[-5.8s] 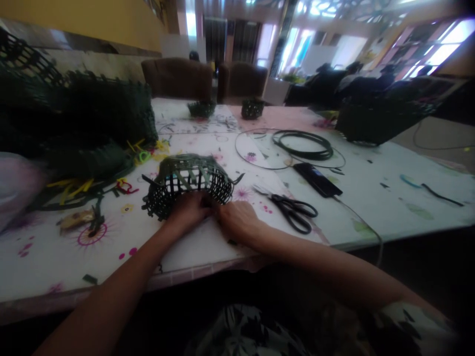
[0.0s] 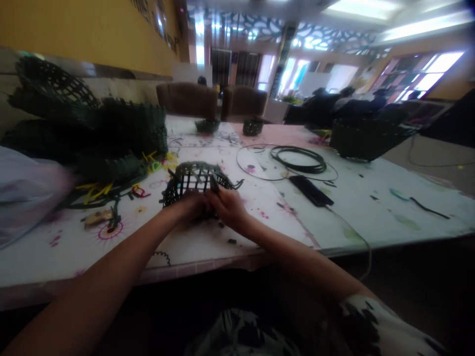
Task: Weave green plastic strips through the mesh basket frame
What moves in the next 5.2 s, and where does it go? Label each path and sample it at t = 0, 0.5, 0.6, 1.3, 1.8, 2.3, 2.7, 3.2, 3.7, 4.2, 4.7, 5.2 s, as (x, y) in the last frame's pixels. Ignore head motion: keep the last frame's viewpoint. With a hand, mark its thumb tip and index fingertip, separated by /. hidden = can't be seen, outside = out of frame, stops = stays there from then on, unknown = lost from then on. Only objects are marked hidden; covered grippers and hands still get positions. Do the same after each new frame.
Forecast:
small dark green woven basket with loose strip ends: (197, 190) (194, 187) (194, 187) (188, 183) (190, 181) (190, 180) (190, 178) (196, 174) (211, 175) (225, 180) (228, 184) (224, 185)
black-handled scissors: (215, 187) (217, 190) (222, 186) (261, 192) (279, 195) stops
right hand: (210, 193)/(212, 205) (212, 192)/(214, 203) (213, 193)/(213, 204) (258, 185)/(262, 189) (247, 198)/(247, 186) (203, 197)/(199, 186) (204, 193)/(205, 190) (216, 184)/(211, 175) (228, 167)/(222, 164) (232, 166)/(236, 176) (240, 174)/(246, 182) (230, 176)/(239, 184)

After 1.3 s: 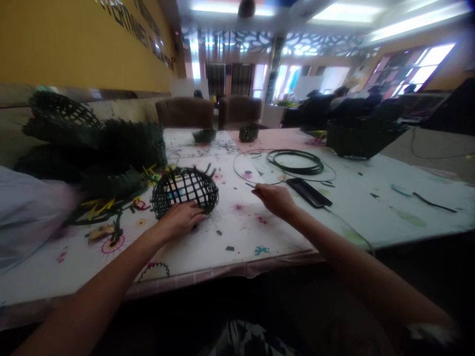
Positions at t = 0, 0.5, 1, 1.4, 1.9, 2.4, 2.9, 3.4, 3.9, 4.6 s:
small dark green woven basket with loose strip ends: (186, 193) (187, 191) (186, 190) (187, 188) (192, 184) (205, 185) (218, 189) (221, 192) (218, 193) (216, 199)
black-handled scissors: (257, 197) (276, 199) stops
left hand: (203, 217)/(204, 216) (181, 206)/(181, 204) (184, 204)/(183, 204) (181, 202)/(185, 200) (190, 190)/(192, 191) (197, 177)/(199, 176) (218, 167)/(221, 167) (228, 167)/(226, 169) (222, 166)/(221, 167) (222, 176)/(222, 177)
right hand: (253, 190)/(257, 194) (244, 204)/(243, 192) (200, 206)/(196, 196) (201, 202)/(202, 198) (212, 192)/(207, 184) (221, 175)/(216, 174) (224, 175)/(229, 184) (231, 182)/(239, 189) (222, 185)/(232, 192) (222, 196)/(234, 199)

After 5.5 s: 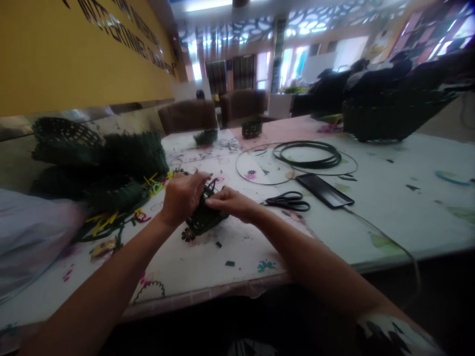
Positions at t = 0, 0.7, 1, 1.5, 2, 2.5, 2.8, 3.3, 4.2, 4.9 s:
small dark green woven basket with loose strip ends: (203, 211) (163, 228) (164, 226) (165, 224) (165, 220) (165, 220) (165, 220) (164, 219) (177, 213) (182, 212)
left hand: (205, 181)/(208, 180) (162, 266)/(164, 261) (149, 263)/(155, 253) (179, 241)/(177, 237) (176, 237)/(177, 237) (176, 240)/(177, 238) (174, 246)/(179, 242) (180, 244)/(177, 238) (181, 248)/(185, 244) (191, 243)/(179, 244)
right hand: (203, 203)/(216, 213) (184, 257)/(178, 237) (197, 215)/(190, 193) (196, 222)/(190, 210) (196, 221)/(190, 218) (194, 228)/(192, 231) (194, 230)/(194, 232) (194, 230)/(192, 232) (192, 232)/(194, 223) (196, 225)/(199, 217)

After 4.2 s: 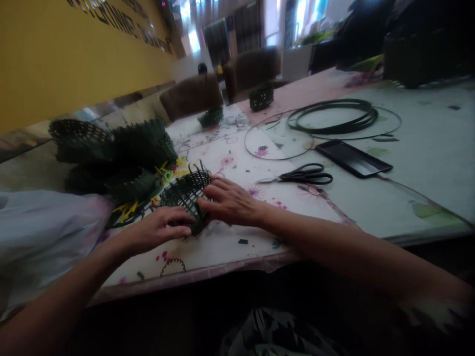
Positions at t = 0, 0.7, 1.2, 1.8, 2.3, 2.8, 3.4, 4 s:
small dark green woven basket with loose strip ends: (185, 198) (190, 197) (203, 158) (208, 164) stops
left hand: (192, 230)/(197, 227) (203, 224)/(191, 227) (203, 175)/(200, 180) (206, 185)/(197, 179) (197, 187)/(201, 183) (201, 183)/(199, 177) (204, 182)/(201, 183) (205, 183)/(196, 188)
right hand: (202, 214)/(203, 206) (206, 207)/(208, 200) (212, 176)/(218, 142) (215, 176)/(215, 148) stops

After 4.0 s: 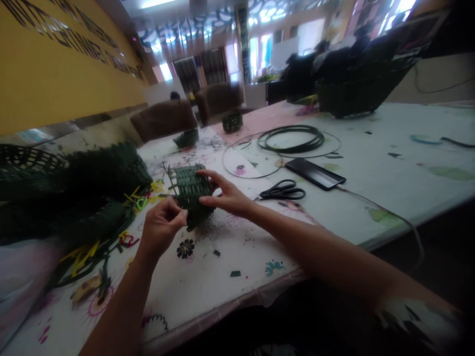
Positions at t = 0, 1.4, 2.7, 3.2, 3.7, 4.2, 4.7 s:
left hand: (187, 212)/(177, 218) (187, 209)/(184, 213) (188, 209)/(182, 214) (189, 209)/(183, 214) (192, 209)/(186, 212) (192, 208)/(188, 206) (192, 205)/(193, 202)

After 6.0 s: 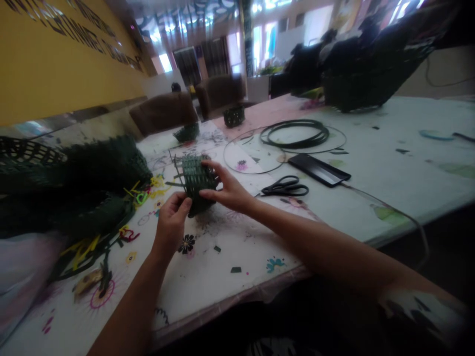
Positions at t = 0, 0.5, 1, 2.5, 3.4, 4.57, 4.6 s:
small dark green woven basket with loose strip ends: (197, 183) (188, 184) (186, 186) stops
left hand: (192, 198)/(191, 196) (180, 196)/(179, 192) (178, 199)/(178, 192) (189, 201)/(189, 197) (185, 201)/(183, 201) (192, 198)/(189, 200) (192, 199)/(189, 200)
right hand: (200, 194)/(201, 164) (195, 203)/(185, 196) (193, 203)/(187, 193) (193, 206)/(188, 197) (189, 208)/(184, 199) (193, 203)/(190, 198) (193, 203)/(191, 198)

